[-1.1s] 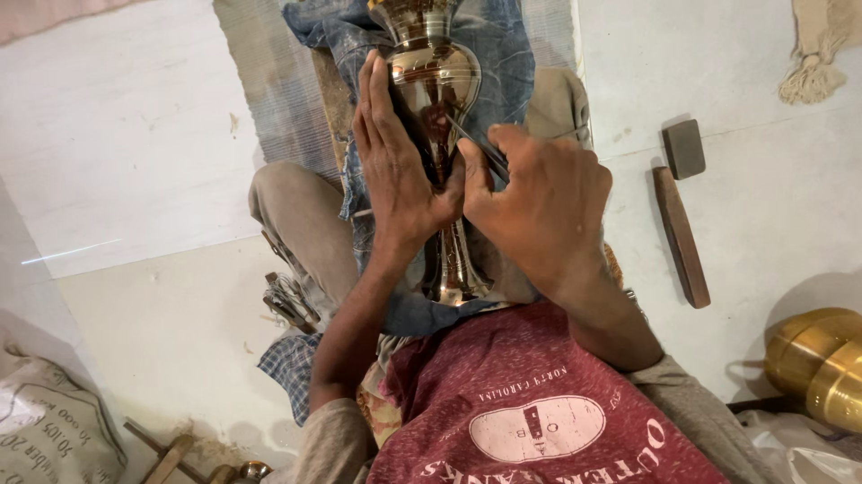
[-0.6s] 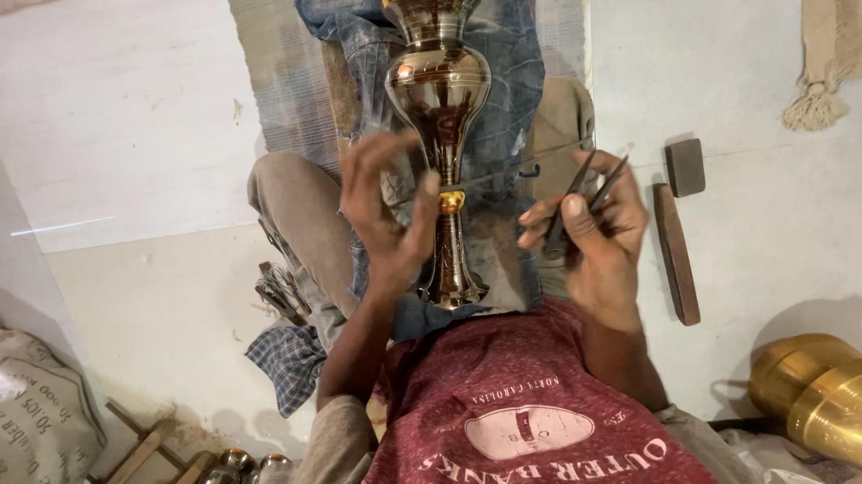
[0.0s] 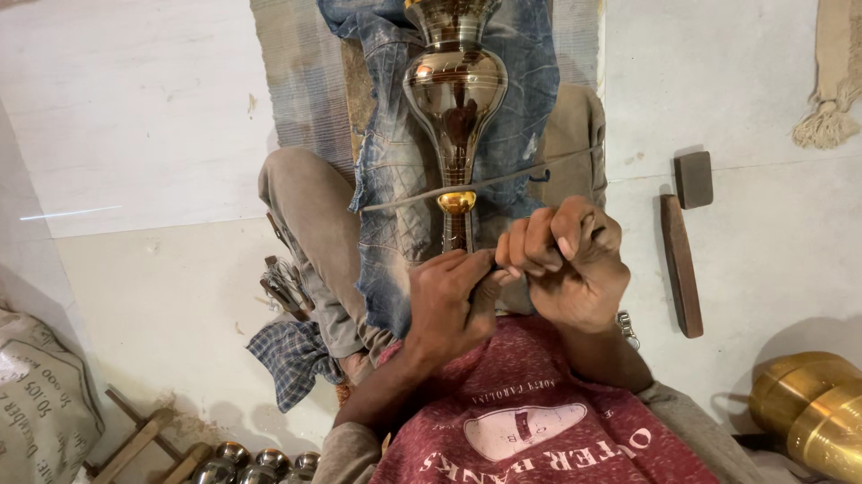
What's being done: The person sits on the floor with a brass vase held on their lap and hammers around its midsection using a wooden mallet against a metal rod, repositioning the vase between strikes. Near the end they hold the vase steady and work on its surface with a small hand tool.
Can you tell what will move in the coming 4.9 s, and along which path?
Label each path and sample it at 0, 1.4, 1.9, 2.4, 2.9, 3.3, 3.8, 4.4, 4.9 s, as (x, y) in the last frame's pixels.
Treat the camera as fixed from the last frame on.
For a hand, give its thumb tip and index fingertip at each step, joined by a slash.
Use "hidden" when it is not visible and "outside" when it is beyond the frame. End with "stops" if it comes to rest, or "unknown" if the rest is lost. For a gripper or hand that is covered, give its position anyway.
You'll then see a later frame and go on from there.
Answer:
metal divider compass: (523, 259) (519, 231) (539, 185) (535, 182) (532, 182) (532, 135) (537, 152) (524, 124) (525, 125)
left hand: (502, 267)/(494, 272) (499, 258)/(485, 265) (499, 125)/(423, 39) (505, 128)/(438, 47) (507, 127)/(439, 48) (502, 127)/(430, 46) stops
right hand: (583, 229)/(566, 250) (537, 234)/(512, 228) (514, 192)/(550, 142) (513, 186)/(544, 152) (510, 186)/(540, 148) (539, 144)/(535, 114) (521, 157)/(541, 130) (533, 143)/(518, 95) (529, 139)/(517, 91)

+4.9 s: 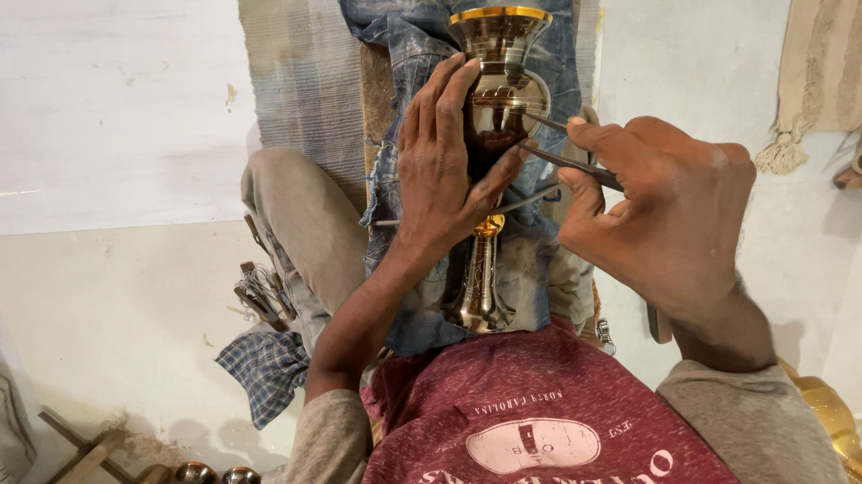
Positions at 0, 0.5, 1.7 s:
metal divider compass: (575, 157) (558, 173) (574, 138)
right hand: (576, 170)/(571, 124) (562, 182)/(564, 145) (586, 172)/(576, 120)

